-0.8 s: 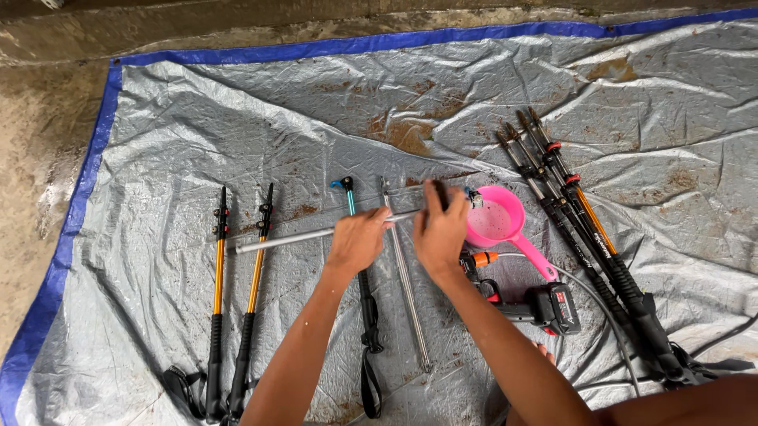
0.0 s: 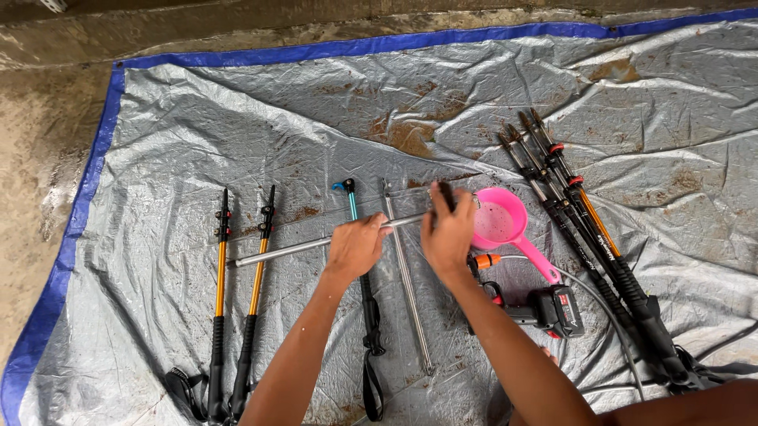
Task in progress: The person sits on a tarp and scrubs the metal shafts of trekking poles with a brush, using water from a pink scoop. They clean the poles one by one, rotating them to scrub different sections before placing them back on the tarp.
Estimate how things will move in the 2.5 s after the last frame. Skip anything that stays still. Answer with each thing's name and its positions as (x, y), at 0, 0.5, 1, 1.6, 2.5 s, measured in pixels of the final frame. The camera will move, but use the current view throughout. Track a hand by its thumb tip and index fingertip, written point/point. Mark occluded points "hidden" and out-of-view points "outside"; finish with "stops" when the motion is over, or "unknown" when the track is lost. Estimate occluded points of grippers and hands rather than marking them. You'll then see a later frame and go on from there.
silver trekking pole shaft section: (352, 233) (361, 231) (355, 233) (352, 230) (417, 220)
small dark scrub brush: (445, 198) (409, 211) (407, 212) (436, 199) (402, 214)
left hand: (388, 230)/(383, 225) (387, 232)/(386, 226) (385, 230)/(382, 226) (386, 228)/(382, 223) (383, 236)/(358, 234)
right hand: (430, 213)/(431, 187) (398, 228)/(393, 200) (401, 229)/(389, 204) (423, 214)/(421, 186) (400, 218)/(401, 186)

